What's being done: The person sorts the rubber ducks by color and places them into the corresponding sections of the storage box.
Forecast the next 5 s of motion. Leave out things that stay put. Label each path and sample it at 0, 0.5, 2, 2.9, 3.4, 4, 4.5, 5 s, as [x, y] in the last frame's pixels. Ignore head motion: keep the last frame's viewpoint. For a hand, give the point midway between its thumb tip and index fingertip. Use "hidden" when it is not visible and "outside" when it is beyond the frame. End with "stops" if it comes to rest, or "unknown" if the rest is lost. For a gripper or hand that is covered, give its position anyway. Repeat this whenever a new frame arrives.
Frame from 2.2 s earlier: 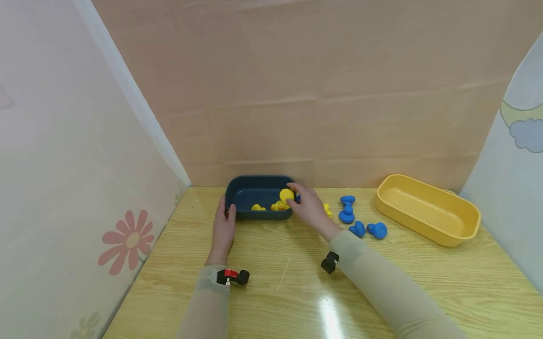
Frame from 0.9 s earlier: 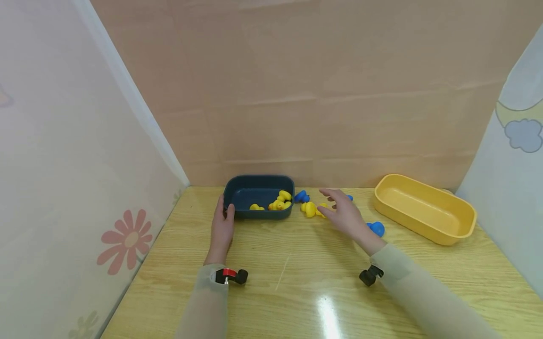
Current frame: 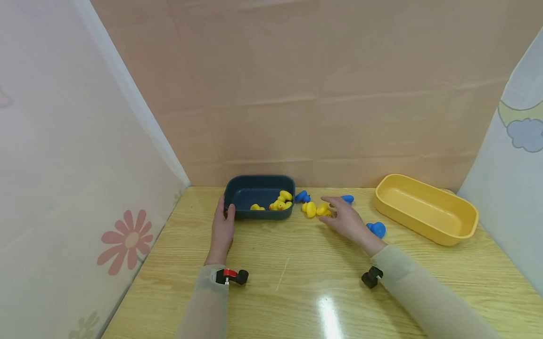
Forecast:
yellow rubber duck: [324, 210] [324, 210] [326, 206] [294, 198] [281, 199] [267, 206] stops
right hand: [326, 209] [325, 209] [329, 206] [300, 198] [284, 199] [279, 196] [294, 194] [309, 196]

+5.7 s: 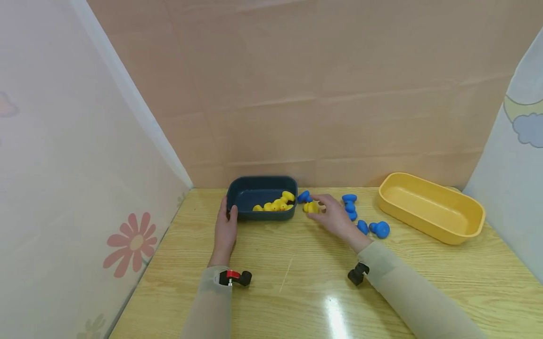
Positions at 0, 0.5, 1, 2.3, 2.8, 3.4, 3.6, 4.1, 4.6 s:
yellow rubber duck: [311, 208] [311, 209] [311, 208] [310, 204] [300, 194] [287, 194] [283, 194] [277, 193] [266, 194]
right hand: [314, 206] [316, 209] [315, 208] [314, 204] [305, 195] [292, 196] [289, 197] [288, 194] [294, 195]

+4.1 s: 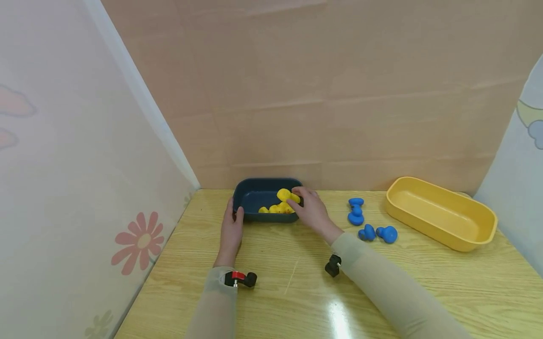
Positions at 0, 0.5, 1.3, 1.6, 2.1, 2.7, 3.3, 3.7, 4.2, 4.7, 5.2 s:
yellow rubber duck: [283, 195] [272, 196] stops
left hand: [238, 203] [238, 204] [238, 203] [238, 204] [238, 204] [234, 203] [236, 201] [251, 198] [273, 197] [301, 197] [325, 204]
right hand: [294, 196] [300, 198] [322, 203] [331, 207] [353, 212] [387, 218] [426, 214] [449, 213] [478, 217] [504, 224] [507, 227]

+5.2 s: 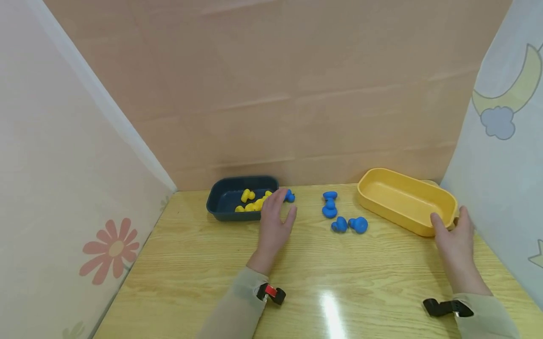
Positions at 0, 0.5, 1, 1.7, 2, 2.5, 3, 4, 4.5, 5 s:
yellow plastic bin: [406, 202] [405, 202] [401, 200] [394, 199] stops
blue rubber duck: [339, 225] [339, 225] [339, 225] [339, 225] [341, 224] [340, 225] [341, 225] [344, 208] [359, 203] [362, 206]
left hand: [296, 200] [325, 209] [338, 220] [348, 224] [349, 226] [348, 227] [346, 227] [348, 208] [363, 204] [366, 205]
right hand: [463, 211] [461, 210] [459, 206] [453, 198] [450, 198] [445, 198] [438, 200] stops

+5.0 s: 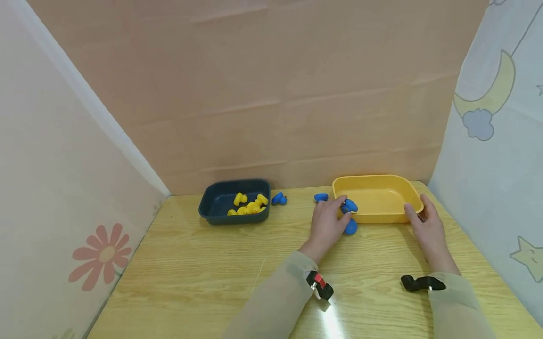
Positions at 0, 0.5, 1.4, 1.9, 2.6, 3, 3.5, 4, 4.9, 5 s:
blue rubber duck: [349, 206] [375, 206] stops
blue rubber duck: [350, 227] [350, 227] [350, 227] [348, 226] [348, 226] [349, 226] [349, 226] [346, 227] [344, 212] [346, 211]
left hand: [355, 206] [352, 208] [355, 223] [355, 226] [354, 227] [353, 227] [354, 228] [352, 228] [349, 213] [350, 211]

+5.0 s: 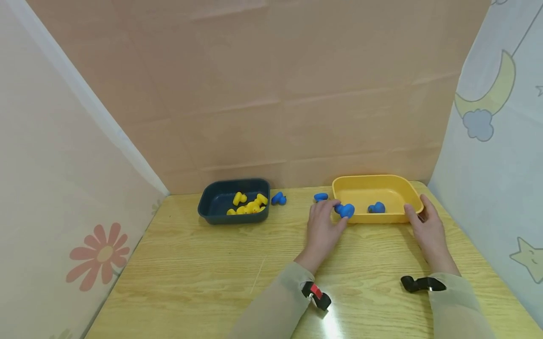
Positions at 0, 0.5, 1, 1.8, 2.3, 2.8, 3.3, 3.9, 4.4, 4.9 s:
blue rubber duck: [345, 211] [348, 206] [349, 205] [343, 196] stops
left hand: [350, 212] [353, 206] [354, 205] [338, 208] [330, 210] [329, 210] [328, 209] [327, 209] stops

